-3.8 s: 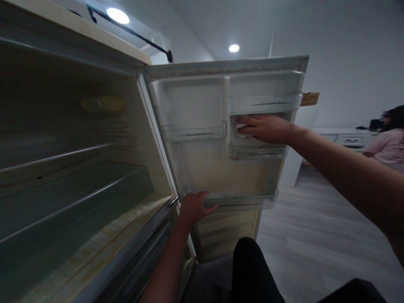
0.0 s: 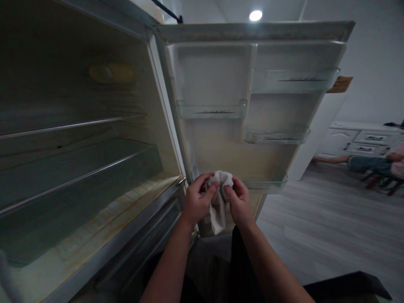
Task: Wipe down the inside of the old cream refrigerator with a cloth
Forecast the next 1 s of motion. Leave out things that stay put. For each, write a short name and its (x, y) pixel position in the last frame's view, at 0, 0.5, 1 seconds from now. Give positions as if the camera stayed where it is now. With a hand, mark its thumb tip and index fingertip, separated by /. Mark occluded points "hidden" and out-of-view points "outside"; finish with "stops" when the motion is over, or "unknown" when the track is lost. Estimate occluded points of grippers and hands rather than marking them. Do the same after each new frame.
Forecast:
white cleaning cloth: (219, 198) (221, 268) (214, 267)
left hand: (215, 182)/(215, 178) (211, 222)/(216, 218) unknown
right hand: (224, 186)/(224, 180) (214, 214)/(210, 219) (211, 251)/(210, 247)

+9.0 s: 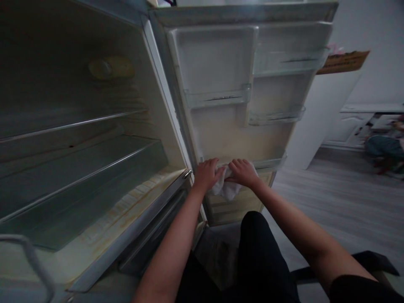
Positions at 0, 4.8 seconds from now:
refrigerator door with clear racks: (245, 99) (237, 137)
left hand: (224, 168)/(219, 163) (208, 287)/(192, 272)

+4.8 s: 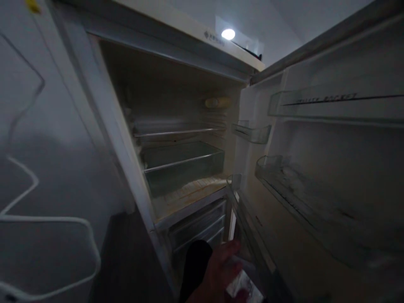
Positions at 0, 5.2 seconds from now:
refrigerator door with clear racks: (303, 164) (190, 178)
left hand: (240, 285)/(235, 258) (201, 223)/(203, 226)

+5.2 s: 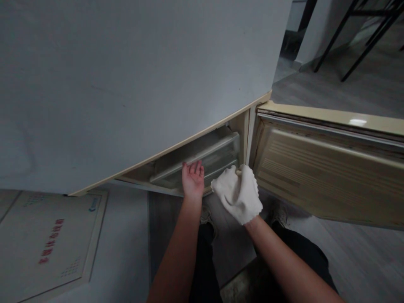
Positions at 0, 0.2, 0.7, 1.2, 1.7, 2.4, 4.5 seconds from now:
white cleaning cloth: hidden hidden (291, 195) (202, 169) (189, 169) (191, 171) (190, 191)
white plastic freezer drawer: (196, 158) (198, 169) (204, 183) (199, 186) (195, 180) (200, 177) (197, 179)
left hand: (185, 162)/(190, 165) (197, 184)/(200, 187) (209, 213)/(214, 216) (235, 241)/(242, 234) (198, 209)/(197, 204) (178, 201)/(171, 187) (179, 200)/(169, 186)

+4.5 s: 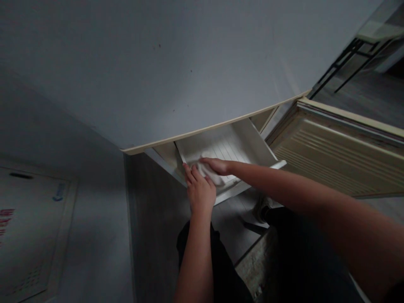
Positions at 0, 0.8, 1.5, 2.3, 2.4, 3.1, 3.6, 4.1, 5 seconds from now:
white cleaning cloth: (210, 173) (233, 167) (250, 163) (242, 146) (246, 147) (217, 193) (271, 164) (212, 202) (262, 186)
left hand: (205, 178)/(194, 164) (209, 171)/(192, 162) (212, 172)/(195, 164) (209, 177)/(197, 166) (209, 177)/(197, 166) (207, 173)/(197, 165) (212, 171)/(198, 165) (200, 170)/(194, 165) (215, 174)/(200, 166)

